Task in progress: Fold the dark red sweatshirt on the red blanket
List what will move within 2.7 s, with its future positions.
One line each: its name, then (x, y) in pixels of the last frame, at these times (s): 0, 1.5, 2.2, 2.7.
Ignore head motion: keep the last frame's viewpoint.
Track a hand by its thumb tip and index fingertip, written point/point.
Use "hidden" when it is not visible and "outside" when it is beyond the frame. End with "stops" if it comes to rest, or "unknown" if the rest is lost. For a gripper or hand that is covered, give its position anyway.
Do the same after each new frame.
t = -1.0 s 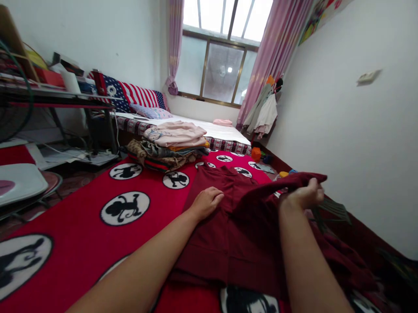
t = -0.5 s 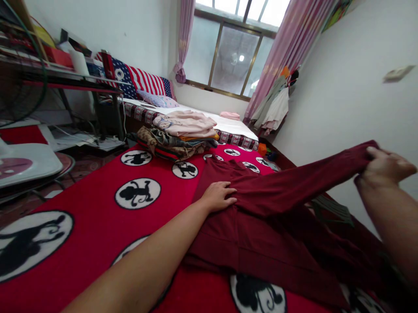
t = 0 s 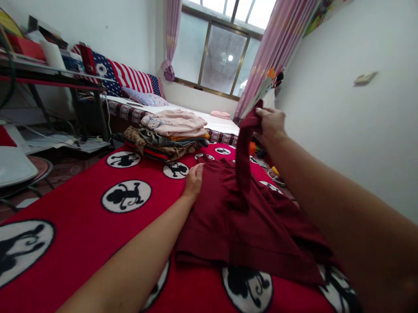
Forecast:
dark red sweatshirt: (245, 216) (240, 217) (234, 218) (233, 218)
left hand: (201, 165)/(205, 165) (216, 184)/(216, 186) (209, 184)/(204, 189) (209, 184)/(203, 188)

